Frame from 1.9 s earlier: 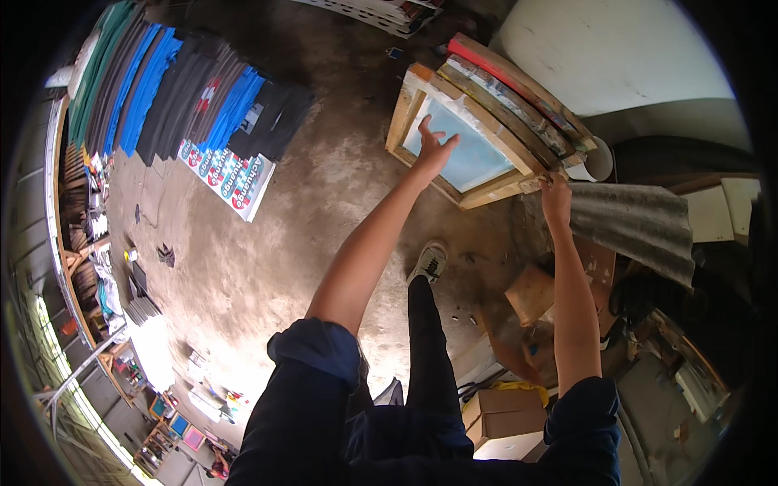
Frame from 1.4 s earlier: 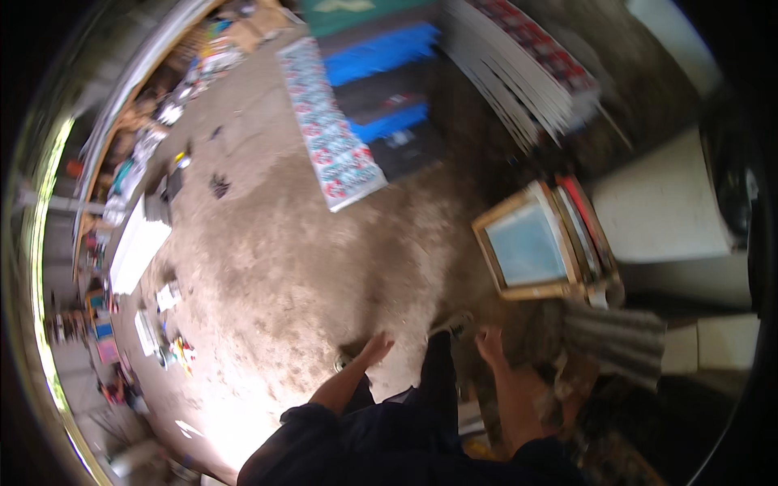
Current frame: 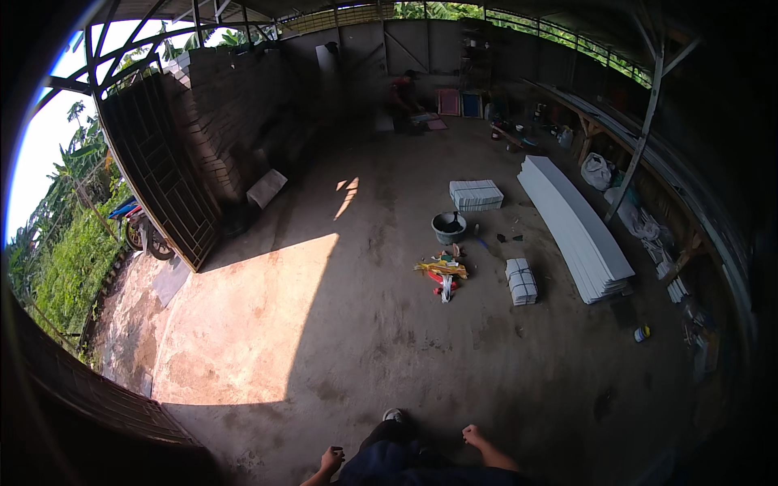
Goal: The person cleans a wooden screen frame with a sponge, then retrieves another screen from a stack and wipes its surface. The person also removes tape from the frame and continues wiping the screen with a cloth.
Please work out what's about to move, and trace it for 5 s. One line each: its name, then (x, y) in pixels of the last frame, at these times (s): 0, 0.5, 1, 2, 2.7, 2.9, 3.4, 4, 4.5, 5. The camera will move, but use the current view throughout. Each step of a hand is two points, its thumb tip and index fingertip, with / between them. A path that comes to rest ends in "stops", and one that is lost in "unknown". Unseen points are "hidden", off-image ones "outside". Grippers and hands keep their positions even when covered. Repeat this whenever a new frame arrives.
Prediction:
left hand: (337, 453)/(336, 452) (341, 335)/(340, 336) (343, 253)/(342, 255) (365, 164)/(365, 167) (390, 148)/(390, 150) (405, 139)/(405, 141) (431, 124)/(432, 126) (440, 118)/(441, 120) (450, 102)/(451, 103) (444, 102)/(445, 103)
right hand: (455, 432)/(455, 434) (438, 340)/(439, 342) (421, 294)/(424, 296) (404, 195)/(406, 197) (436, 152)/(436, 154) (444, 157)/(445, 158) (462, 146)/(462, 149) (480, 121)/(480, 122) (480, 123)/(479, 124) (470, 100)/(470, 101)

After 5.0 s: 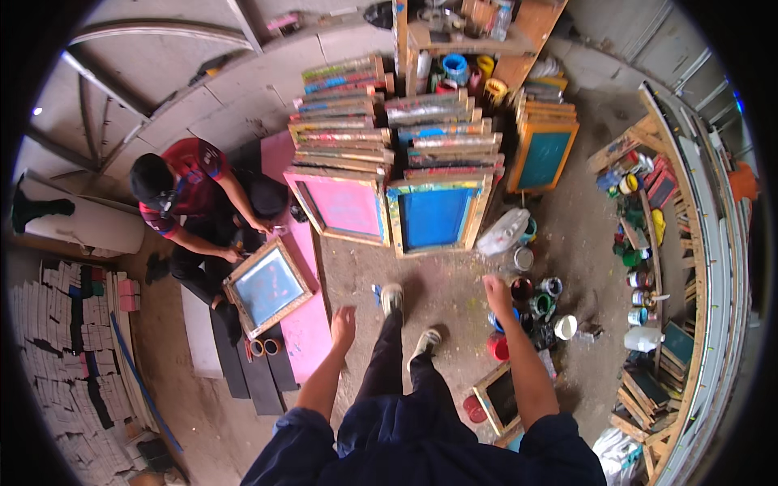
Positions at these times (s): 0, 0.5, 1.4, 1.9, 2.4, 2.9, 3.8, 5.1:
wooden screen frame with bright blue mesh: (434, 216) (434, 216) (445, 230) (445, 245) (456, 252) (477, 268) (487, 272) (488, 257)
red-edged screen frame with purple mesh: hidden (447, 190) (447, 190) (447, 190) (447, 190) (447, 190) (460, 216) (450, 205)
left hand: (352, 311)/(354, 307) (378, 218)/(378, 207) (376, 209)/(365, 211) (383, 209)/(371, 204) (420, 215)/(428, 218) (440, 189)/(436, 193) (433, 229)/(428, 212) (485, 217)/(493, 194)
right hand: (485, 279)/(486, 277) (430, 200)/(434, 185) (443, 237)/(446, 214) (452, 244)/(448, 230) (484, 262)/(490, 240) (512, 288)/(523, 268) (515, 286)/(528, 271) (519, 289)/(536, 267)

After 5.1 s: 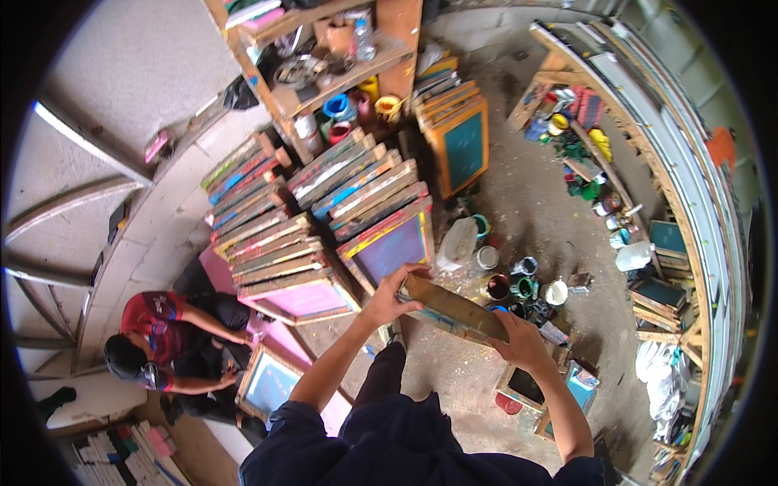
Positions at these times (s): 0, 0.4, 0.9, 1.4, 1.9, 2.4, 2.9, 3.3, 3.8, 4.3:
wooden screen frame with bright blue mesh: (447, 312) (549, 456) outside outside outside hidden hidden hidden hidden hidden
left hand: (426, 309)/(425, 267) (548, 455)/(557, 430) outside outside outside outside unknown
right hand: (488, 341)/(496, 312) (547, 476)/(573, 461) outside unknown

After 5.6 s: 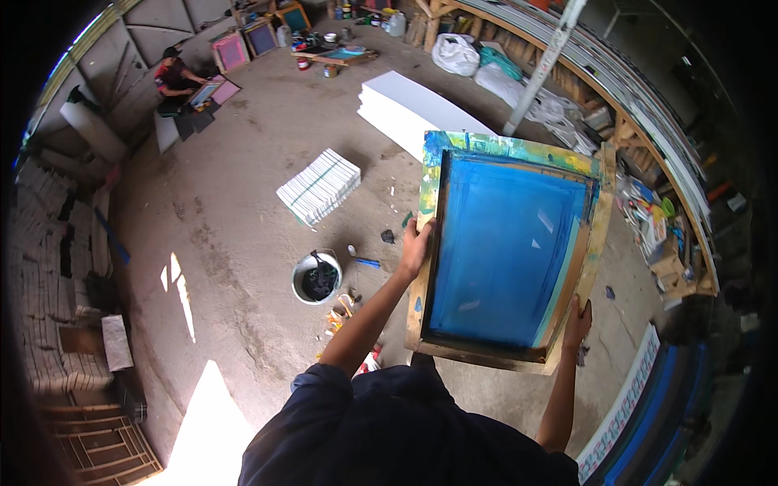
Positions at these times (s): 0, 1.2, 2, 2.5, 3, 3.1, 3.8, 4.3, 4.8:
wooden screen frame with bright blue mesh: (504, 253) (392, 153) (394, 188) (357, 194) (361, 198) (361, 201) stops
left hand: (432, 218)/(427, 219) (368, 197)/(361, 200) (385, 223)/(380, 227) (350, 225)/(345, 228) (353, 227)/(345, 231) (352, 229)/(344, 233) (358, 235)/(339, 238) (379, 238)/(373, 233) (401, 257)/(396, 247)
right hand: (574, 298)/(577, 298) (445, 137)/(449, 142) (428, 167)/(433, 171) (388, 173)/(390, 174) (390, 181)/(392, 181) (389, 184)/(392, 185) (388, 188)/(391, 183) (389, 199)/(386, 199) (415, 230)/(408, 230)

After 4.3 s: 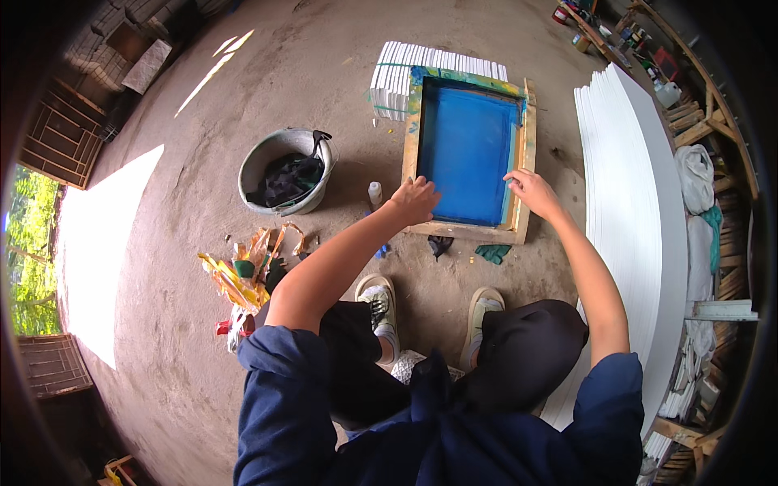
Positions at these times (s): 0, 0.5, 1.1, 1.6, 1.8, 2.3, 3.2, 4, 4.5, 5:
green cleaning cloth: (492, 253) (492, 253) (483, 246) (470, 186) (469, 176) (460, 168) (420, 191) (433, 96) (511, 105) (433, 87)
small black rag: (439, 245) (439, 245) (432, 238) (361, 254) (348, 244) stops
left hand: (430, 216)/(432, 200) (430, 273)/(441, 255) (424, 234)/(422, 229) (362, 240)/(361, 225) (396, 209)/(391, 196) (452, 164)/(436, 157) (406, 224)/(406, 217) (405, 230)/(402, 190) stops
right hand: (511, 186)/(508, 181) (490, 265)/(482, 254) (487, 247)/(488, 241) (478, 168)/(473, 167) (478, 150)/(475, 152) (465, 158)/(465, 157) (433, 208)/(422, 203) (424, 119)/(428, 103) (507, 115)/(518, 112) (428, 107)/(427, 93)

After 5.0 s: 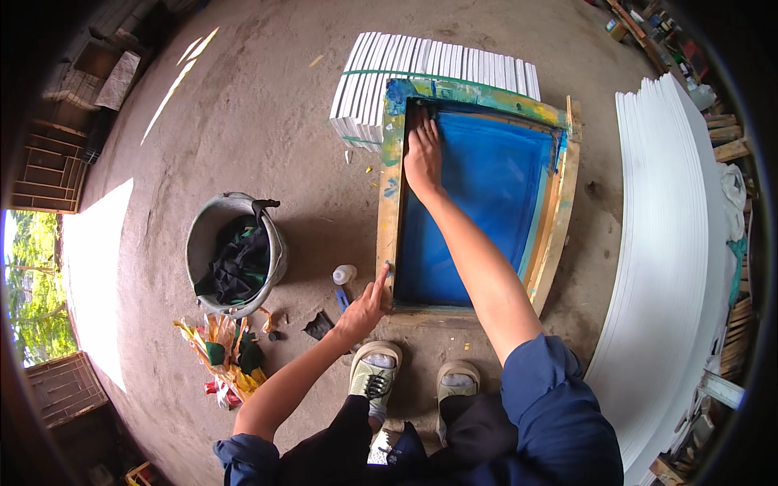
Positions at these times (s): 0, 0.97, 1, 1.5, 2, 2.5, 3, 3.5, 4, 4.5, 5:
green cleaning cloth: (422, 113) (464, 212) (485, 181) (503, 237) (497, 223) (544, 163) (544, 153) (544, 177) (539, 162) (456, 188) (410, 296)
right hand: (418, 138)/(416, 117) (477, 238)/(465, 221) (486, 211)/(478, 184) (495, 269)/(497, 241) (474, 252)/(491, 225) (514, 177)/(540, 162) (524, 171)/(542, 153) (505, 193)/(539, 176) (508, 181)/(534, 160) (463, 218)/(450, 195) (433, 309)/(409, 299)

